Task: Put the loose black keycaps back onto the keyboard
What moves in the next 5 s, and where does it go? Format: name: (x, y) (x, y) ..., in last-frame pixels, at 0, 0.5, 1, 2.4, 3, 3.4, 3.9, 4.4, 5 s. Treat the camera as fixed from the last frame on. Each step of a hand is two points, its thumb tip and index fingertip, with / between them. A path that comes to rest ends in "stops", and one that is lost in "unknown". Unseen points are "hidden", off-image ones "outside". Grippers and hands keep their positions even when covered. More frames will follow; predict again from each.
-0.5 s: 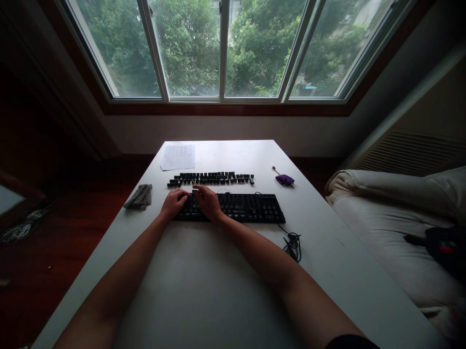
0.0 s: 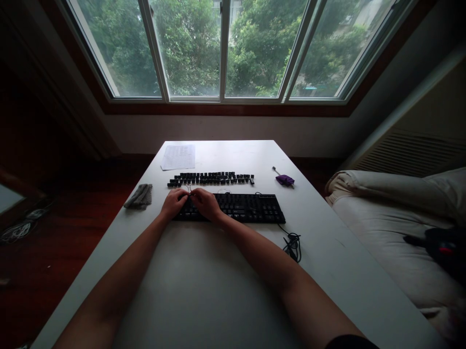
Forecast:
wire keycap puller: (190, 192) (190, 195) (194, 195) (200, 193) stops
black keycap: hidden hidden hidden (196, 198) (194, 197) (181, 189) (181, 184) stops
left hand: (187, 196)/(190, 195) (187, 196)/(189, 195) (187, 196)/(190, 195) (193, 202)/(196, 198) (192, 200)/(196, 196) (181, 191)/(183, 185) (182, 187)/(186, 184) stops
right hand: (193, 198)/(191, 196) (194, 202)/(189, 198) (195, 195)/(196, 200) (201, 188)/(201, 193) stops

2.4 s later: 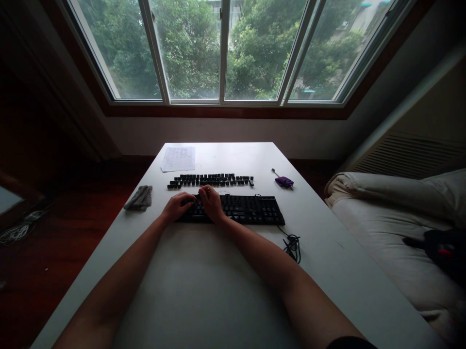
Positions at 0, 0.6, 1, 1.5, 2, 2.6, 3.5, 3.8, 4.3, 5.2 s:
black keycap: (196, 200) (194, 199) (181, 190) (181, 186) (179, 185) (179, 183) hidden hidden hidden hidden
left hand: (193, 203)/(196, 199) (191, 202)/(196, 197) (181, 192)/(183, 186) (182, 189)/(186, 185) (183, 188)/(186, 185) (183, 188)/(185, 184) (188, 191)/(191, 190) (189, 194)/(193, 193) stops
right hand: (201, 190)/(200, 194) (201, 190)/(201, 194) (201, 190)/(201, 195) (201, 190)/(201, 195) (201, 190)/(201, 196) (200, 190)/(201, 196) (201, 192)/(198, 184) (201, 191)/(197, 189) (198, 194)/(195, 192) (199, 197)/(200, 201)

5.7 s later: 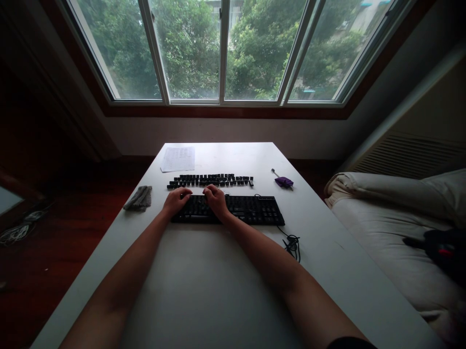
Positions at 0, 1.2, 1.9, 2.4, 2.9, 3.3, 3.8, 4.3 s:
black keycap: (200, 196) (194, 192) (183, 185) (184, 182) (183, 181) (183, 181) hidden hidden
left hand: (190, 195)/(193, 194) (191, 194)/(195, 191) (184, 187)/(187, 183) (187, 188)/(189, 185) (187, 188)/(188, 185) (187, 188)/(188, 185) (187, 187)/(188, 184) (195, 196)/(197, 195)

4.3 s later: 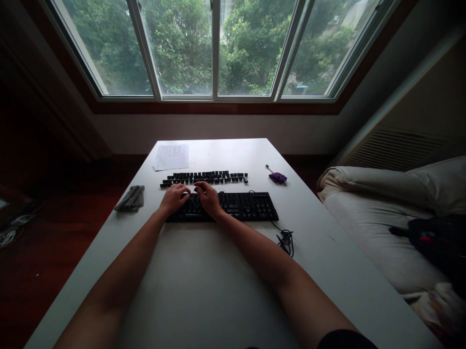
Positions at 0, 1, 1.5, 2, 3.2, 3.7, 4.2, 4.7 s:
black keycap: hidden hidden hidden (191, 201) (191, 201) (196, 194) (193, 192) (192, 191)
right hand: (198, 187)/(195, 185) (196, 189)/(194, 186) (194, 193)/(192, 190) (195, 197)/(196, 197) (195, 199)/(194, 200) (200, 190)/(200, 192) (198, 188)/(199, 190) (195, 193)/(196, 192)

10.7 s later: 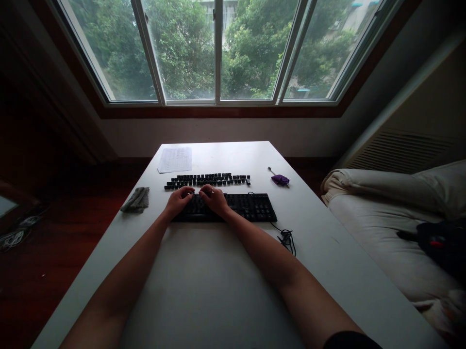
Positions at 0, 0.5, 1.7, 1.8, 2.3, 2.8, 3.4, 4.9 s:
black keycap: (193, 192) (192, 193) (186, 185) (186, 183) (187, 181) (187, 182) hidden hidden
left hand: (193, 195)/(195, 191) (192, 197)/(193, 193) (186, 188)/(189, 185) (187, 188)/(190, 185) (189, 187)/(191, 185) (188, 187)/(190, 184) (188, 189)/(190, 188) (196, 198)/(198, 198)

